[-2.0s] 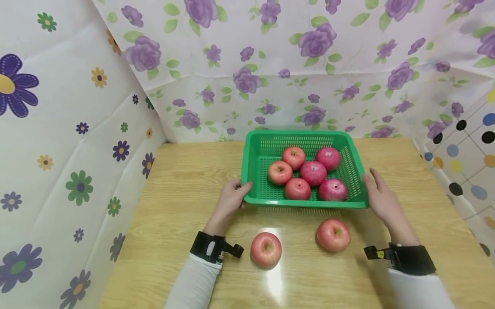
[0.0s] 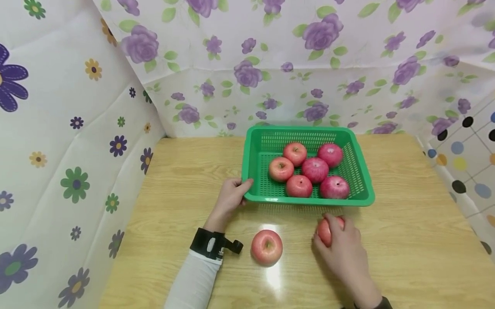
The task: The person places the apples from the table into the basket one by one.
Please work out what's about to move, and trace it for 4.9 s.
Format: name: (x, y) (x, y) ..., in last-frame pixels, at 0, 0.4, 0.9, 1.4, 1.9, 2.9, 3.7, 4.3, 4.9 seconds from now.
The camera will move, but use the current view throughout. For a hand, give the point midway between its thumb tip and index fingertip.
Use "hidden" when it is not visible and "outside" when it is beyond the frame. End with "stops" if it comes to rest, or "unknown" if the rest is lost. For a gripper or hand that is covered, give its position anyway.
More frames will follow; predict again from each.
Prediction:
red apple: (332, 232) (332, 231) (331, 230) (316, 231) (300, 184) (273, 148) (268, 148) (266, 152) (267, 153)
right hand: (316, 223) (315, 223) (315, 223) (298, 224) (285, 180) (261, 146) (254, 146) (253, 152) (254, 152)

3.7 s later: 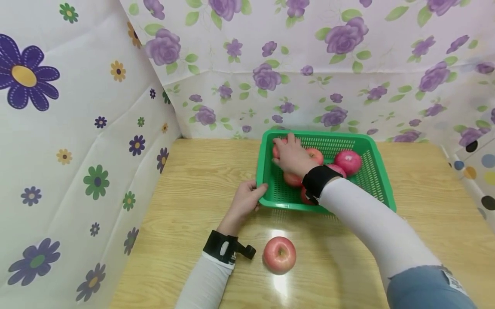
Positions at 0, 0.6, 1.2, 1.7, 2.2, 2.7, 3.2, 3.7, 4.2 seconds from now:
right hand: (270, 150) (267, 156) (268, 156) (272, 151) (278, 151) (291, 177) (286, 224) (271, 259) (268, 263)

